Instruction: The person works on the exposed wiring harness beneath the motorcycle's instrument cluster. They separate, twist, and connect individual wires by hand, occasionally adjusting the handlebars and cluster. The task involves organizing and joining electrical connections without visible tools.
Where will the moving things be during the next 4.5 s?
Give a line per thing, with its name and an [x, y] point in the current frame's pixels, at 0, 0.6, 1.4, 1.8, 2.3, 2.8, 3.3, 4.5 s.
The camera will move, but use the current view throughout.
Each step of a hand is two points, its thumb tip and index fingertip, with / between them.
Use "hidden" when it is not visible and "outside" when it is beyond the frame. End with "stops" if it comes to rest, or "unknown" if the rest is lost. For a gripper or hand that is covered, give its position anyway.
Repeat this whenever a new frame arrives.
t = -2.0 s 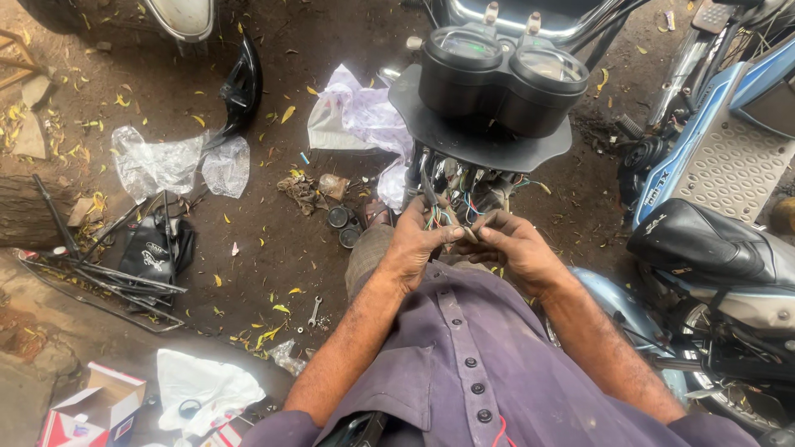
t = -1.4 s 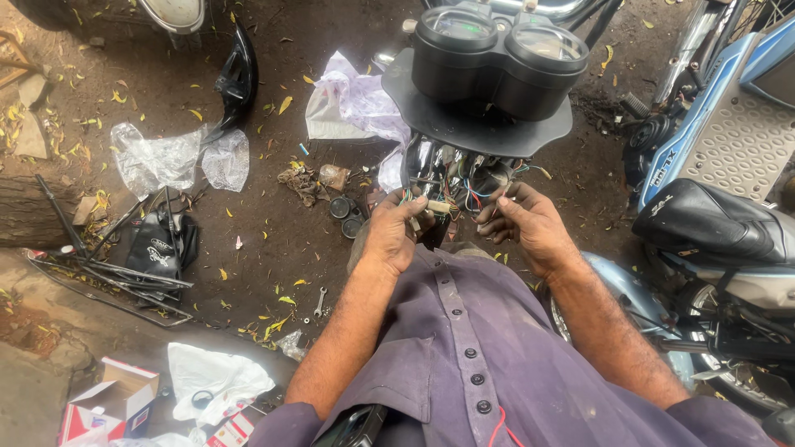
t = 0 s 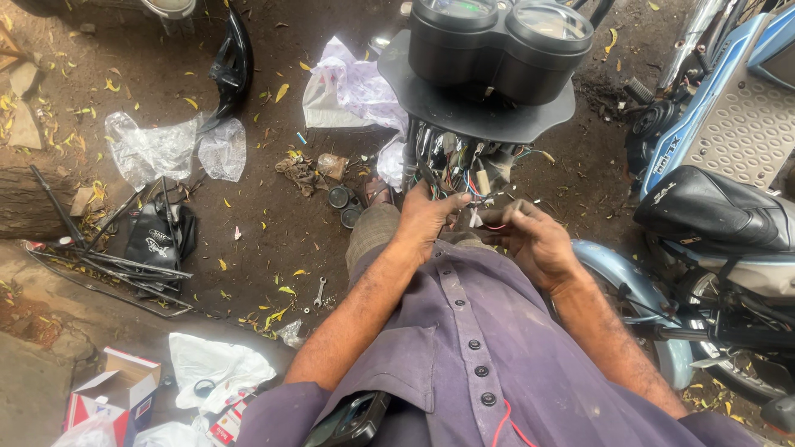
multicolored wiring harness with connectors: [467, 194] [452, 193] [444, 200] [451, 202] [442, 201] [441, 198] [440, 195] [438, 201]
left hand: [467, 197]/[456, 181] [424, 195]/[424, 182] [441, 217]/[443, 208] [405, 206]/[419, 193] [415, 208]/[426, 201] [440, 220]/[445, 208] [443, 214]/[444, 202] [434, 210]/[434, 193]
right hand: [513, 208]/[501, 213] [536, 203]/[521, 204] [463, 203]/[464, 181] [492, 208]/[492, 197] [474, 209]/[469, 204] [443, 210]/[455, 194] [451, 202]/[452, 203] [448, 195]/[449, 185]

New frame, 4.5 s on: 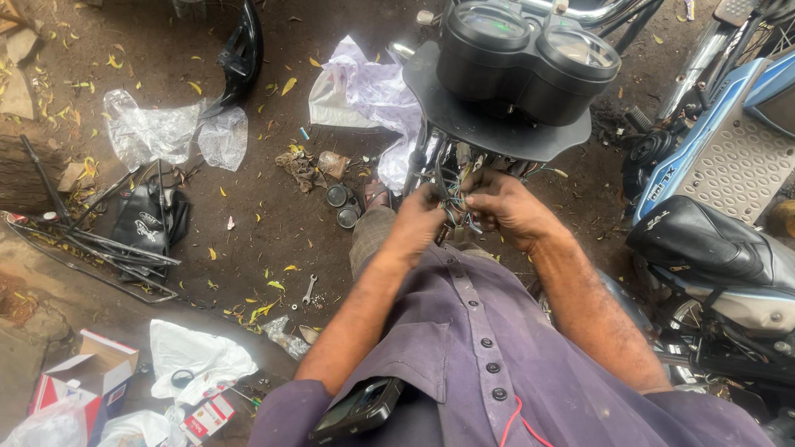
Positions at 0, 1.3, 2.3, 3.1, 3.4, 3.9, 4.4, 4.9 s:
multicolored wiring harness with connectors: [456, 205] [442, 194] [468, 207] [465, 208] [462, 205] [469, 207] [468, 204] [450, 198]
left hand: [450, 213]/[451, 196] [402, 165]/[409, 166] [450, 189]/[455, 194] [444, 179]/[450, 185] [439, 178]/[445, 183] [454, 193]/[456, 199] [456, 191]/[460, 194] [439, 179]/[444, 178]
right hand: [468, 200]/[469, 190] [477, 216]/[471, 207] [487, 213]/[480, 214] [484, 221]/[478, 221] [480, 225]/[474, 217] [462, 229]/[473, 214] [472, 222]/[467, 214] [476, 215]/[467, 205]

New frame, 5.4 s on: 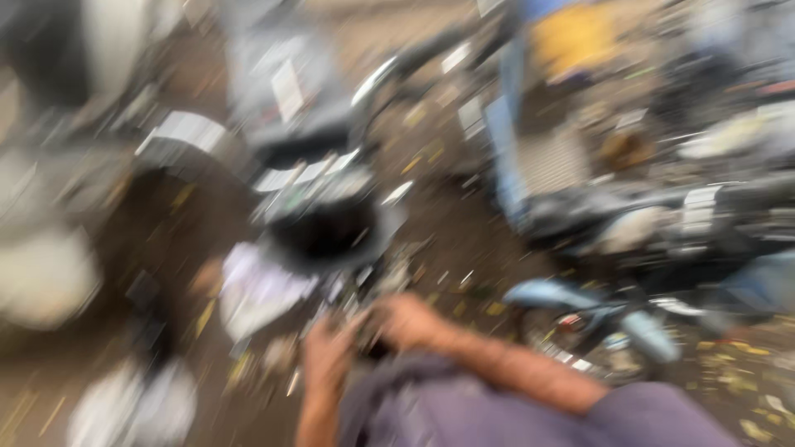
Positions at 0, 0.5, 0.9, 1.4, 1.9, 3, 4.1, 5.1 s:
multicolored wiring harness with connectors: [366, 325] [386, 326] [390, 318] [386, 319] [383, 321] [385, 317] [353, 324] [356, 322]
left hand: [358, 321]/[348, 317] [379, 326]/[379, 319] [380, 321]/[378, 316] [379, 322]/[377, 322] [379, 324]/[375, 325] [383, 322]/[381, 326] [308, 325]/[316, 319] [313, 339]/[309, 331]
right hand: [369, 331]/[363, 320] [401, 326]/[387, 301] [411, 323]/[401, 313] [409, 324]/[400, 319] [402, 326]/[395, 323] [398, 320]/[397, 321] [392, 322]/[389, 317] [404, 276]/[400, 273]

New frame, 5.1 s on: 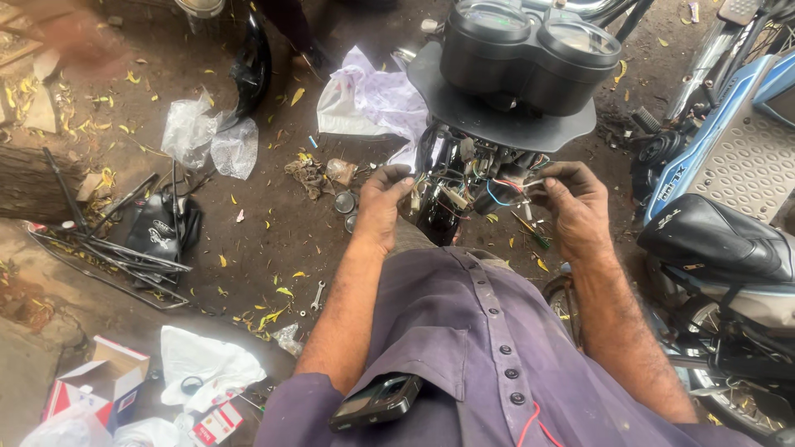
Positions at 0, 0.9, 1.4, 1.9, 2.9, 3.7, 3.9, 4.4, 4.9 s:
multicolored wiring harness with connectors: [465, 194] [468, 204] [472, 200] [481, 193] [483, 193] [486, 194] [488, 194] [468, 195] [480, 197]
left hand: [412, 182]/[410, 172] [428, 192]/[431, 178] [430, 202]/[439, 189] [437, 199]/[445, 187] [474, 184]/[472, 183] [483, 187]/[478, 190] [480, 188]/[478, 190] [441, 175]/[442, 170] [465, 190]/[467, 180]
right hand: [548, 181]/[547, 175] [533, 194]/[529, 189] [528, 199]/[527, 185] [544, 178]/[547, 171] [495, 195]/[493, 189] [495, 193]/[495, 187] [496, 191]/[493, 186] [501, 187]/[497, 181] [508, 196]/[509, 176]

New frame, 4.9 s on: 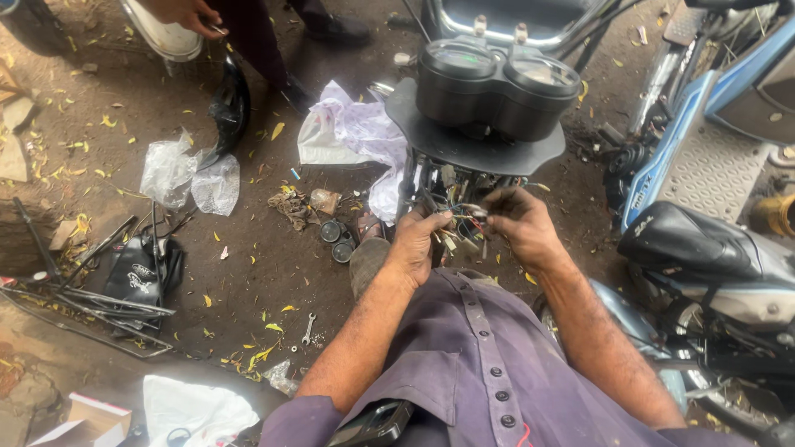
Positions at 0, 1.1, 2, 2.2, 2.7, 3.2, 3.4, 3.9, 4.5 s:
right hand: [489, 219]/[488, 200] [494, 208]/[490, 207] [506, 223]/[497, 216] [499, 230]/[498, 216] [497, 239]/[485, 228] [501, 221]/[499, 216] [491, 235]/[489, 229] [477, 229]/[477, 220] [474, 229]/[480, 225]

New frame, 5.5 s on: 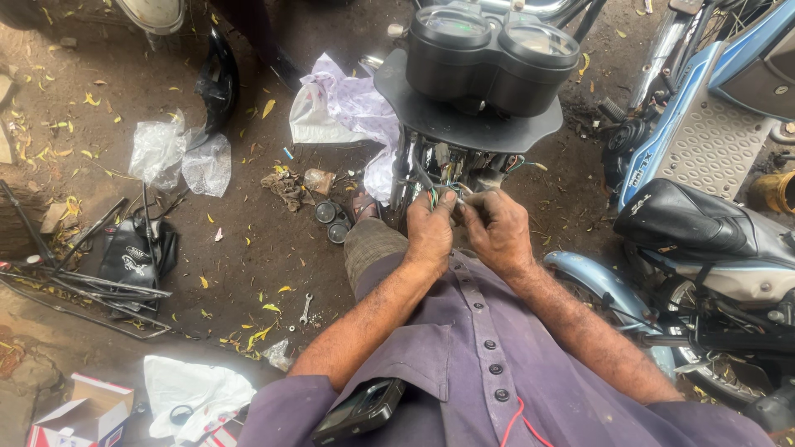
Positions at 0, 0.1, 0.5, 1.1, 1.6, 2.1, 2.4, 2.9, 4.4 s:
multicolored wiring harness with connectors: [451, 194] [449, 192] [451, 190] [445, 203] [437, 200] [444, 204] [447, 199] [447, 198] [428, 190]
left hand: [451, 192]/[455, 193] [451, 193]/[455, 193] [455, 193]/[455, 193] [425, 183]/[435, 183] [405, 201]/[408, 190] [409, 211]/[410, 207] [405, 203]/[402, 202] [409, 209]/[403, 192] [378, 162]/[394, 163]
right hand: [464, 205]/[470, 205] [465, 205]/[470, 204] [465, 203]/[470, 204] [473, 221]/[467, 209] [491, 202]/[483, 200] [504, 194]/[495, 195] [511, 188]/[502, 191] [510, 188]/[501, 193] [503, 198]/[510, 196]

